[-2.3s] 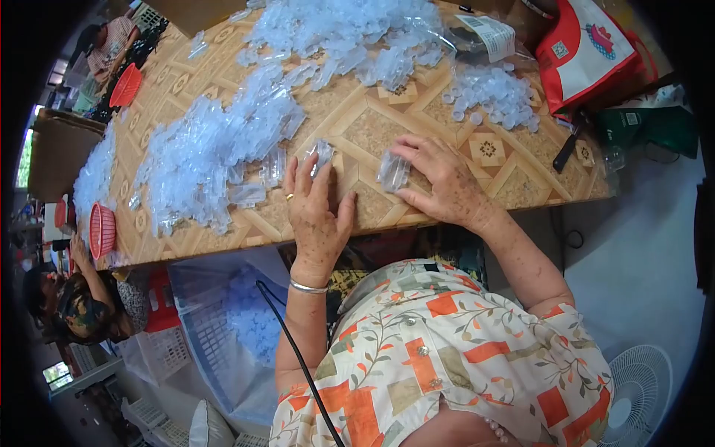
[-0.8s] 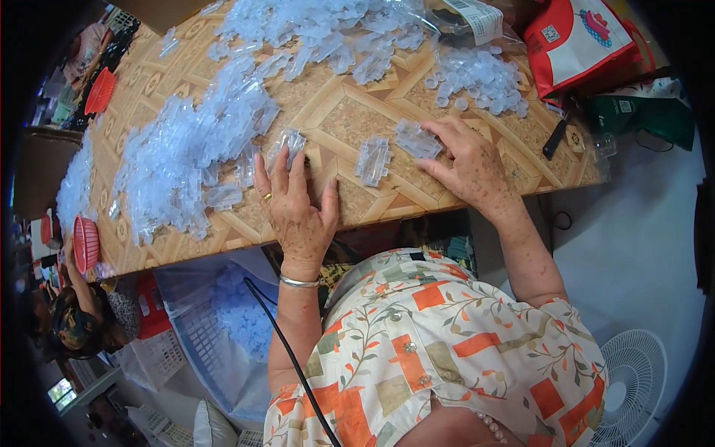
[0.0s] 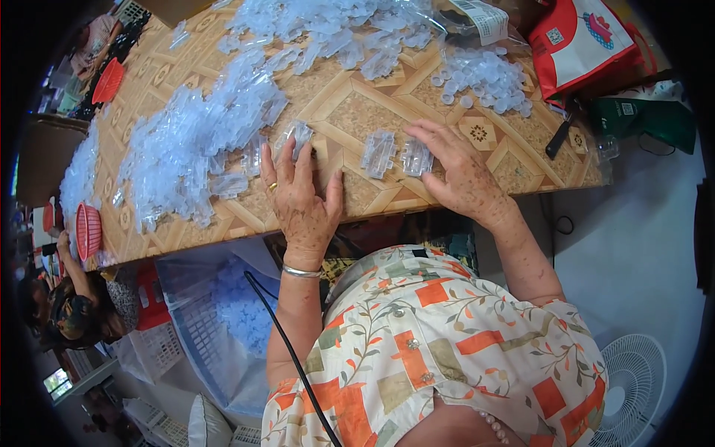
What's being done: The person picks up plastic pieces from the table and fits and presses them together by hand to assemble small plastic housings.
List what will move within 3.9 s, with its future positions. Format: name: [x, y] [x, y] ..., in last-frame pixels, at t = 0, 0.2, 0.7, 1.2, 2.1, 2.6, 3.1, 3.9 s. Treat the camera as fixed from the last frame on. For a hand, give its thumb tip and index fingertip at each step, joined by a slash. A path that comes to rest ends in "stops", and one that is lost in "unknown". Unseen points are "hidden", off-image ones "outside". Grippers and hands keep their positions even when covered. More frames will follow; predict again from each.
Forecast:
clear plastic housing half with round hole: [379, 154] [379, 154] [379, 154] [374, 154] [365, 171] [354, 167] [374, 177] [389, 181]
clear plastic housing half: [417, 156] [413, 155] [413, 154] [408, 159] [408, 156] [426, 144] [384, 179] [396, 180]
right hand: [422, 176]/[413, 128] [423, 178]/[412, 123] [415, 178]/[415, 128] [410, 183]/[406, 134] [405, 177]/[417, 122] [416, 153]/[437, 127] [388, 225]/[377, 164] [395, 211]/[394, 137]

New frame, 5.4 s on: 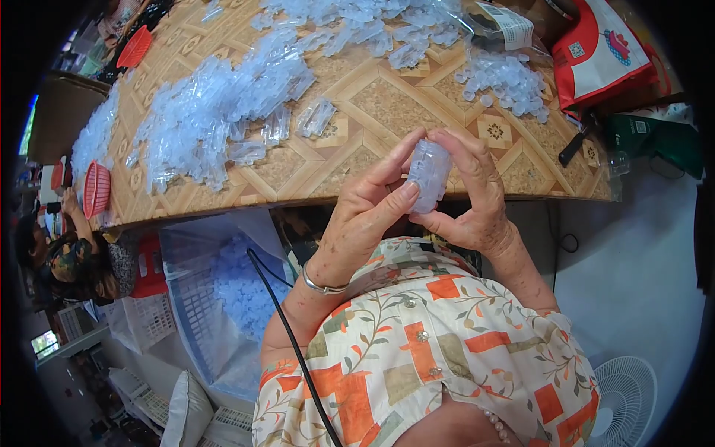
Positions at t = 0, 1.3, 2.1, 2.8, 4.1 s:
left hand: [416, 185]/[418, 132] [403, 180]/[411, 144] [406, 182]/[413, 144] [426, 200]/[420, 140] [419, 181]/[417, 137]
right hand: [415, 210]/[433, 135] [409, 214]/[421, 145] [404, 210]/[422, 142] [402, 203]/[434, 136] [401, 207]/[432, 140]

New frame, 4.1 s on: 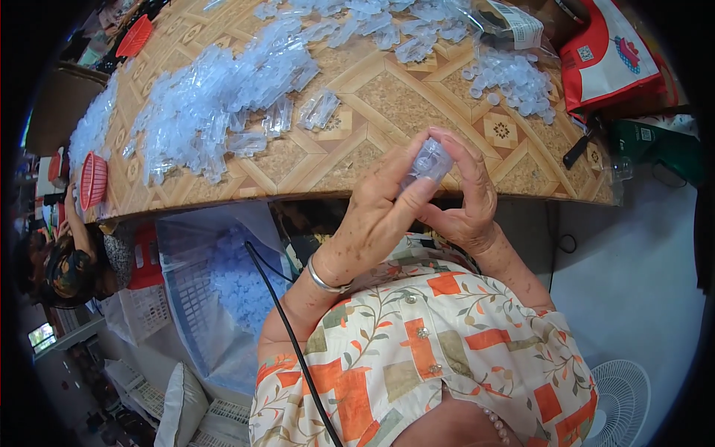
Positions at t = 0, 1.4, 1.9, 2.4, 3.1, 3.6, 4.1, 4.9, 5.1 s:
clear plastic housing half with round hole: [427, 165] [433, 170] [427, 157] [425, 157] [427, 149] [429, 168] [433, 169] [419, 168] [394, 156]
clear plastic housing half: [431, 169] [436, 174] [432, 161] [430, 160] [430, 153] [430, 174] [433, 172] [420, 173] [397, 161]
left hand: [426, 178]/[425, 133] [431, 197]/[430, 146] [416, 170]/[420, 126] [409, 162]/[417, 125] [429, 177]/[430, 137] [418, 188]/[418, 162] [426, 187]/[419, 152] [421, 188]/[409, 157] [401, 175]/[391, 146]
right hand: [405, 204]/[441, 137] [452, 167]/[431, 140] [406, 192]/[433, 116] [408, 198]/[428, 116] [413, 187]/[444, 117] [449, 177]/[438, 148] [454, 183]/[443, 141] [421, 187]/[420, 154] [450, 146]/[456, 114]

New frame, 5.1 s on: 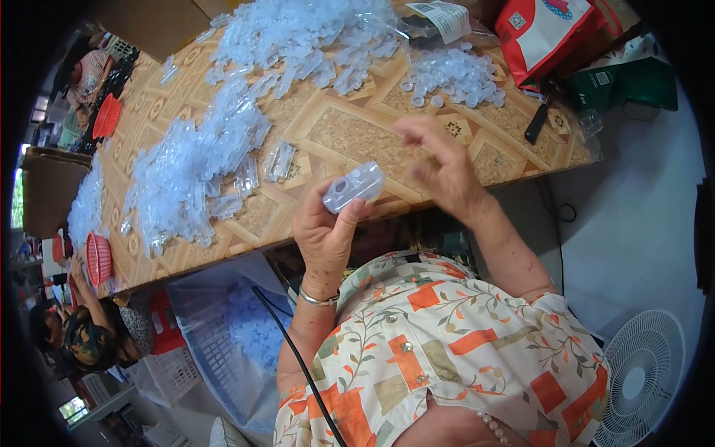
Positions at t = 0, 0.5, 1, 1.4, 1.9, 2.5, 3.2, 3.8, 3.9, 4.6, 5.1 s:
clear plastic housing half with round hole: [353, 187] [357, 183] [373, 190] [376, 197] [371, 201] [382, 194] [362, 215] [342, 257] [346, 260] [378, 294] [376, 290]
clear plastic housing half: [356, 191] [360, 186] [375, 193] [377, 200] [373, 204] [384, 197] [364, 218] [344, 260] [349, 262] [381, 297] [379, 292]
small round plastic cap: hidden [438, 125] hidden hidden hidden hidden [354, 222] hidden hidden hidden hidden
left hand: [363, 202]/[348, 178] [370, 196]/[351, 166] [383, 202]/[367, 173] [388, 205]/[374, 182] [383, 206]/[373, 187] [380, 206]/[380, 184] [359, 234]/[361, 196] [363, 275]/[337, 242] [366, 276]/[341, 238] [392, 315]/[379, 282] [379, 303]/[369, 261]
right hand: [401, 162]/[401, 130] [440, 128]/[438, 116] [400, 188]/[385, 169] [393, 197]/[377, 180] [387, 203]/[374, 187] [381, 206]/[366, 187] [360, 231]/[351, 160] [361, 257]/[347, 253] [361, 266]/[353, 258] [390, 318]/[356, 241] [378, 312]/[348, 233]

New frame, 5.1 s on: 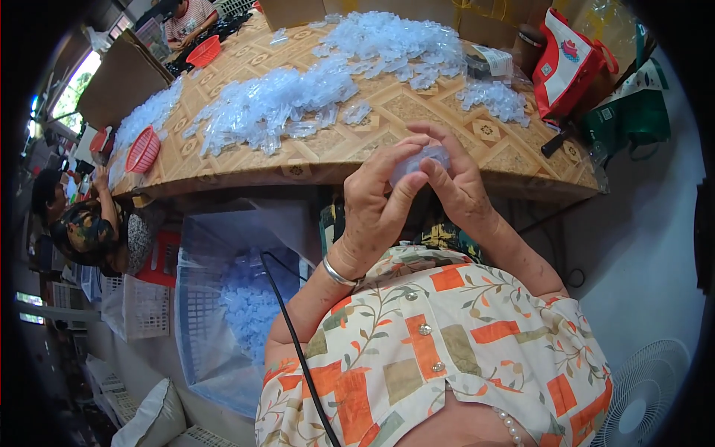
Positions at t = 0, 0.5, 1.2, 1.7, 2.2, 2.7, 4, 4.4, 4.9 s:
clear plastic housing half with round hole: [420, 164] [391, 147] [402, 128] [409, 140] [403, 131] [401, 135] [406, 149] [406, 157] [413, 144]
clear plastic housing half: [422, 167] [394, 152] [403, 131] [409, 143] [405, 133] [402, 137] [409, 151] [409, 159] [416, 146]
small round plastic cap: hidden [380, 147] [389, 126] [399, 137] [390, 129] hidden hidden hidden hidden
left hand: [421, 172]/[420, 144] [391, 153]/[394, 146] [408, 145]/[401, 119] [416, 154]/[410, 136] [419, 149]/[408, 122] [417, 160]/[412, 137] [397, 136]/[412, 126] [400, 141]/[412, 134] [429, 152]/[421, 123]
right hand: [422, 165]/[411, 124] [411, 144]/[397, 128] [415, 140]/[413, 111] [419, 149]/[419, 124] [424, 138]/[417, 113] [410, 143]/[406, 120] [414, 177]/[409, 135] [418, 185]/[410, 145] [415, 175]/[415, 131]

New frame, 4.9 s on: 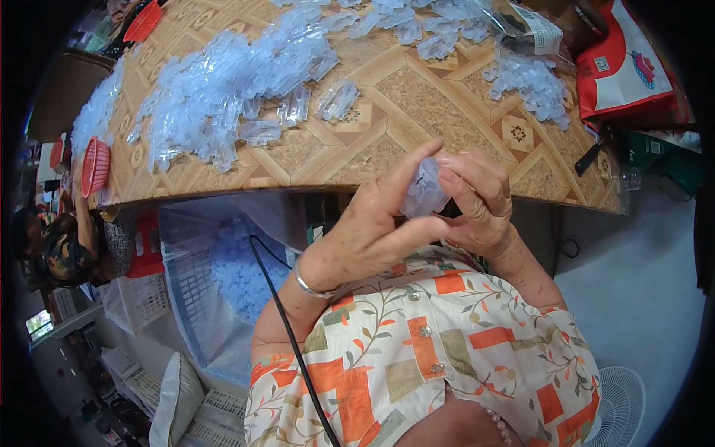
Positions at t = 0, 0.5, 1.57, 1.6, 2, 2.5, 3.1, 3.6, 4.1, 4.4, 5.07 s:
clear plastic housing half with round hole: [422, 189] [426, 215] [439, 190] [438, 190] [437, 188] [438, 166] [438, 162] [439, 179] [435, 184] [451, 175] [198, 168]
clear plastic housing half: [427, 192] [430, 219] [441, 193] [441, 193] [439, 191] [439, 169] [440, 166] [440, 182] [436, 187] [453, 179] [200, 172]
small round plastic cap: hidden hidden hidden hidden hidden hidden [425, 164] [430, 169] [435, 174] [438, 177] hidden
left hand: [447, 220]/[439, 152] [438, 258]/[449, 201] [440, 203]/[441, 138] [440, 203]/[441, 138] [444, 202]/[433, 136] [428, 183]/[418, 115] [427, 186]/[413, 147] [439, 201]/[434, 155] [430, 200]/[425, 159] [441, 215]/[421, 155] [188, 204]/[201, 163]
right hand: [420, 215]/[430, 177] [464, 240]/[423, 182] [439, 212]/[442, 162] [439, 212]/[442, 162] [430, 215]/[443, 163] [426, 187]/[437, 138] [469, 179]/[458, 131] [444, 201]/[448, 152] [438, 196]/[435, 161] [489, 186]/[464, 142] [459, 158]/[434, 133]

